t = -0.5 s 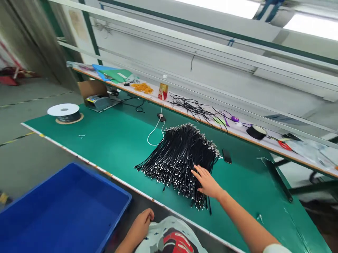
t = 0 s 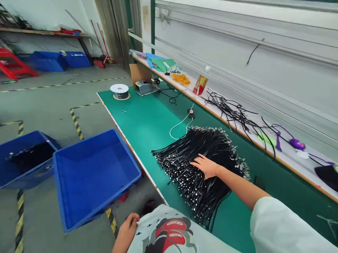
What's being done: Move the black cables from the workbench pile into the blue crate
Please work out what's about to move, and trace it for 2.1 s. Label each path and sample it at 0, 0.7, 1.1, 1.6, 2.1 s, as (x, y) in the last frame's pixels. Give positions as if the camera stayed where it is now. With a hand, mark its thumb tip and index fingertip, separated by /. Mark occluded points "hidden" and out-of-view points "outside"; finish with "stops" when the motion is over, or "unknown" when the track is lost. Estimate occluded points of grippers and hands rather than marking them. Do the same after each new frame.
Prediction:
bundle of black cables: hidden (212, 170) (210, 166) (209, 162) (212, 156)
left hand: (136, 217)/(138, 221) (186, 169)/(185, 168) (204, 135)/(205, 144) (212, 142)/(210, 152) (210, 148)/(208, 151)
right hand: (204, 179)/(190, 162) (217, 155)/(218, 148) (214, 160)/(213, 147) (212, 155)/(210, 144) (215, 151)/(215, 143)

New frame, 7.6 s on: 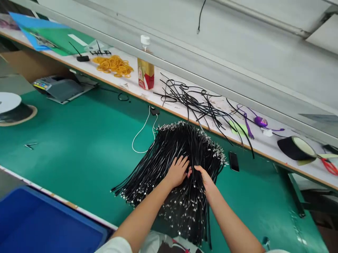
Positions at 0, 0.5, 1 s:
bundle of black cables: (195, 177) (202, 170) (210, 161)
left hand: (186, 173)/(190, 162) (191, 164)/(184, 152) (188, 162)/(183, 150)

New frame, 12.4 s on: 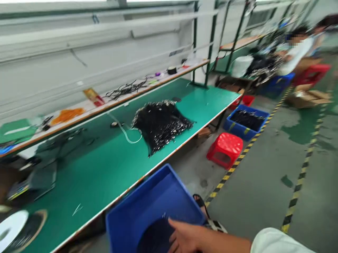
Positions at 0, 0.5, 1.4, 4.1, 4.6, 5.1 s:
bundle of black cables: hidden (155, 230) (140, 218) outside (130, 216) (133, 205)

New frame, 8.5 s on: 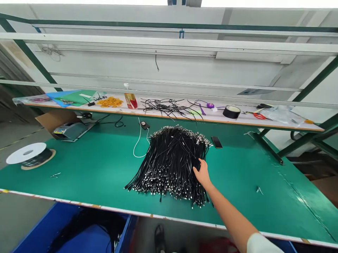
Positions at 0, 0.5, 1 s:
right hand: (195, 167)/(199, 160) (187, 149)/(187, 147) (195, 133)/(194, 134)

